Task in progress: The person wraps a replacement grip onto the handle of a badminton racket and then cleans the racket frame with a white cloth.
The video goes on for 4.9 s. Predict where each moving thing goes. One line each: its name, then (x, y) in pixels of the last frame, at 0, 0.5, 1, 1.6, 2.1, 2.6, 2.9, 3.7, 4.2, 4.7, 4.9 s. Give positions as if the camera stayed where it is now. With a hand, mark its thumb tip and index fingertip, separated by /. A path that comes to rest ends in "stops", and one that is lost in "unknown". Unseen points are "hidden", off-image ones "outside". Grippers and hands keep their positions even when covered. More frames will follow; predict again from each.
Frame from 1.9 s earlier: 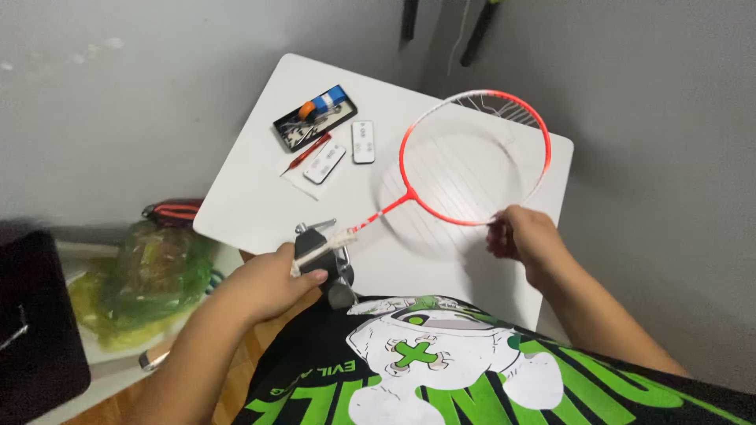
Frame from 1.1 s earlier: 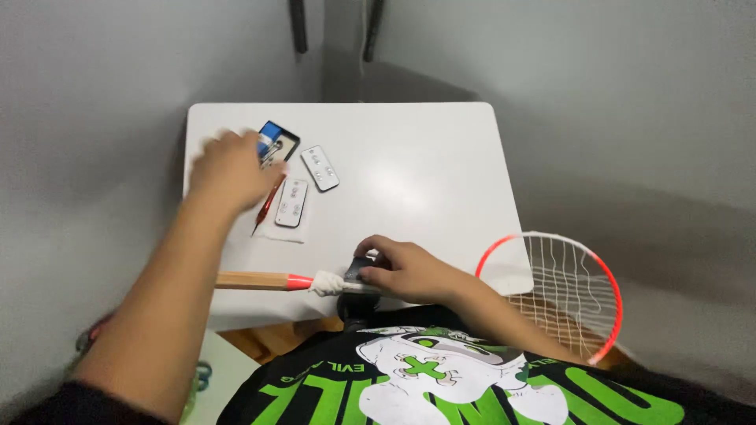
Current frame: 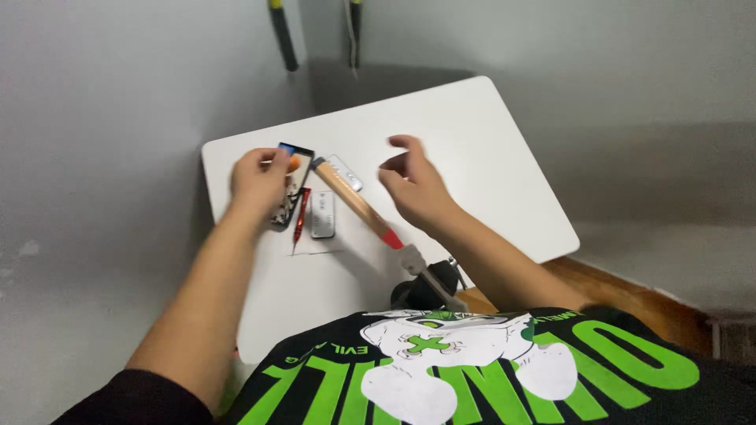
red and white badminton racket: (425, 274) (407, 259) (413, 262) (417, 262) (417, 265) (419, 266) (416, 263) (413, 260) (415, 269) stops
black and orange racket grip: (292, 164) (299, 150) (309, 147) (310, 153) (311, 153) (315, 155) (310, 154) (313, 153) (314, 153) (318, 156) (319, 159)
left hand: (284, 152)/(285, 156) (282, 138)/(300, 147) (297, 135)/(316, 144) (320, 162)/(304, 143) (317, 162)/(307, 139) (324, 168)/(307, 136) (319, 169)/(303, 137) (328, 170)/(309, 133) (331, 176)/(307, 136) (334, 177)/(313, 145) (336, 182)/(315, 151)
right hand: (386, 168)/(395, 138) (314, 162)/(321, 164) (321, 127)/(309, 138) (321, 138)/(316, 142) (331, 133)/(316, 144) (337, 130)/(320, 140) (331, 134)/(313, 140) (337, 138)/(321, 146) (331, 138)/(314, 141) (340, 144)/(319, 146) (344, 149)/(324, 150)

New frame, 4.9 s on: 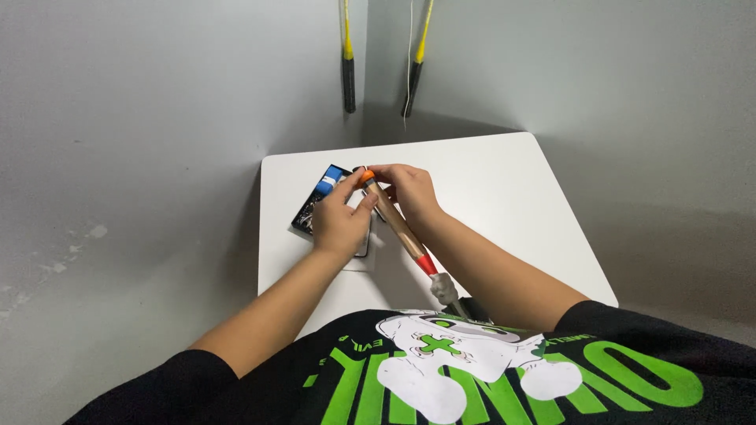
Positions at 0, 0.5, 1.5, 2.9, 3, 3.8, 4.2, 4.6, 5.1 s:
left hand: (377, 198)/(362, 170) (376, 202)/(364, 178) (367, 163)/(375, 175) (365, 167)/(372, 175) (365, 166)/(371, 175) (369, 167)/(365, 186) (375, 172)/(374, 166) (377, 169)/(374, 168) (377, 172)/(371, 172)
right hand: (388, 171)/(369, 170) (363, 161)/(355, 178) (381, 158)/(373, 174) (379, 160)/(373, 169) (377, 160)/(373, 169) (383, 160)/(385, 173) (384, 158)/(383, 169) (415, 138)/(388, 169) (375, 154)/(373, 162)

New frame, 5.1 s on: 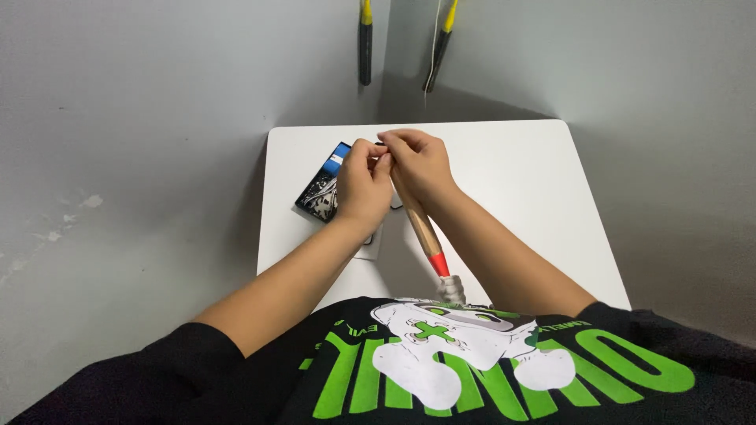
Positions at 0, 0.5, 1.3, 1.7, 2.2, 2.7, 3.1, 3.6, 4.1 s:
left hand: (388, 155)/(382, 155) (392, 160)/(385, 144) (392, 162)/(386, 155) (392, 160)/(386, 155) (389, 163)/(381, 164) (391, 166)/(387, 165) (383, 149)/(390, 153) (377, 165)/(382, 174) (384, 161)/(397, 172)
right hand: (387, 136)/(384, 144) (399, 157)/(393, 154) (397, 157)/(393, 148) (399, 151)/(394, 148) (389, 136)/(399, 150) (398, 142)/(386, 160) (396, 143)/(384, 154) (400, 157)/(399, 168) (397, 155)/(396, 173)

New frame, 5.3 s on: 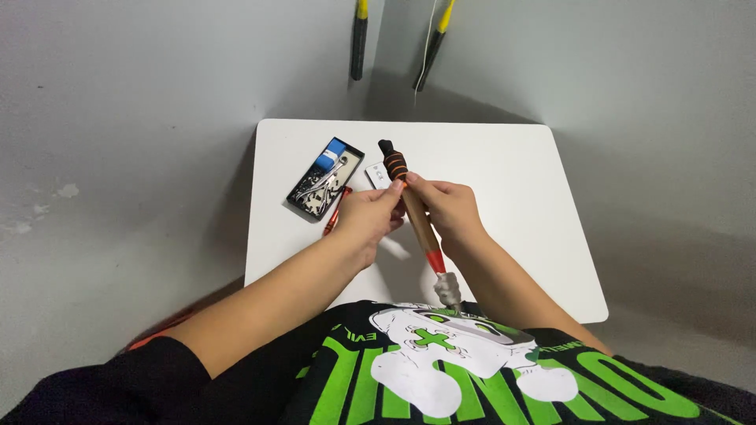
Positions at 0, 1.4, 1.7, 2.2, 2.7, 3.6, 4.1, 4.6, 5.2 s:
red and white badminton racket: (446, 288) (451, 281) (448, 277) (449, 280) (448, 276) (453, 279) (454, 279) (448, 263) (447, 263)
black and orange racket grip: (393, 163) (403, 164) (404, 166) (407, 169) (408, 170) (408, 176) (412, 177) (416, 183) (415, 187)
left hand: (398, 182)/(406, 197) (408, 185)/(415, 206) (412, 196)/(416, 214) (410, 196)/(414, 209) (410, 203)/(415, 213) (418, 216)/(420, 226) (422, 218)/(421, 228) (430, 208)/(409, 213) (407, 209)/(408, 213)
right hand: (412, 175)/(406, 192) (424, 181)/(417, 197) (432, 191)/(422, 205) (430, 190)/(421, 207) (440, 188)/(426, 201) (439, 203)/(426, 220) (444, 211)/(431, 224) (442, 228)/(429, 236) (443, 228)/(430, 236)

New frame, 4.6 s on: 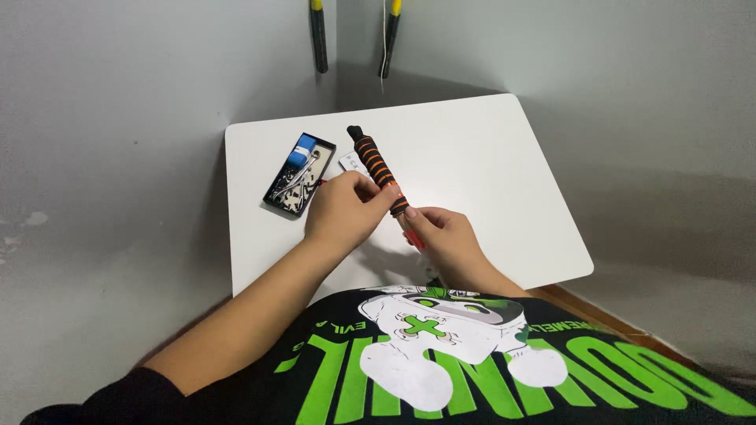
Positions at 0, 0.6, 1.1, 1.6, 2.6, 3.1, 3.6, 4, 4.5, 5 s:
red and white badminton racket: (419, 246) (421, 246) (422, 249) (413, 238) (415, 238) (412, 239) (398, 236) (386, 244) (355, 252) (318, 272)
black and orange racket grip: (377, 169) (378, 173) (380, 175) (379, 176) (388, 176) (384, 176) (364, 174) (348, 186) (320, 210) (301, 250)
white cloth: hidden hidden hidden (343, 242) (353, 240) (360, 229) (315, 190) (279, 159) (254, 191) (256, 275)
small white remote with black edge: (330, 192) (330, 192) (330, 192) (330, 192) (353, 207) (357, 196) stops
left hand: (393, 193)/(375, 201) (373, 197)/(376, 201) (367, 200)/(372, 203) (331, 228)/(316, 218) (362, 248)/(346, 237) (357, 219)/(351, 218) (331, 195)/(328, 196) (253, 122)/(258, 125) (245, 149)/(256, 158) (234, 246)/(248, 254)
right hand: (409, 212)/(400, 221) (410, 211)/(400, 221) (411, 214)/(403, 222) (407, 214)/(402, 222) (416, 215)/(409, 221) (413, 217)/(406, 225) (400, 211)/(392, 218) (389, 219)/(386, 222) (363, 229)/(364, 231) (339, 249)/(340, 244)

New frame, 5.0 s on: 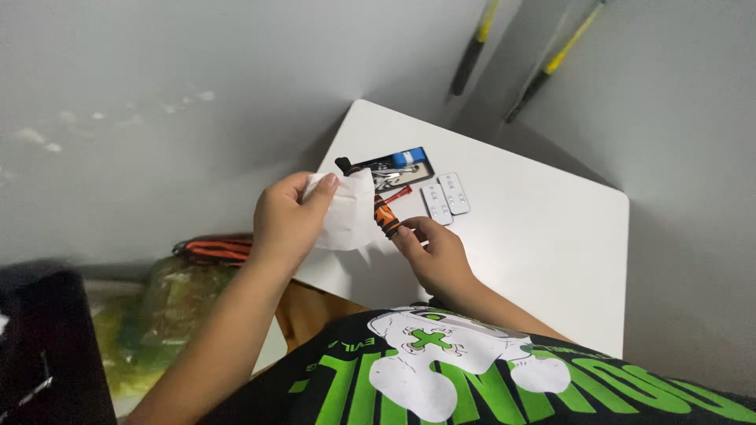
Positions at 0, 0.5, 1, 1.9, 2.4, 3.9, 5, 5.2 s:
red and white badminton racket: (396, 236) (343, 296) (344, 344) stops
black and orange racket grip: (380, 213) (283, 229) (220, 274) (220, 274) (220, 274) hidden hidden hidden
white cloth: (344, 210) (325, 279) (321, 270) (327, 272) (328, 270) (393, 218) (417, 231) (420, 241)
left hand: (332, 178)/(334, 191) (310, 250)/(326, 247) (285, 290)/(293, 291) (305, 304)/(309, 310) (299, 289)/(303, 297) (362, 196)/(352, 195) (402, 198)/(394, 194) (414, 192)/(407, 188)
right hand: (402, 231)/(402, 228) (364, 249)/(349, 219) (329, 221)/(326, 218) (320, 246)/(323, 234) (324, 241)/(333, 238) (433, 211)/(441, 216) (440, 246)/(438, 257) (437, 259)/(431, 270)

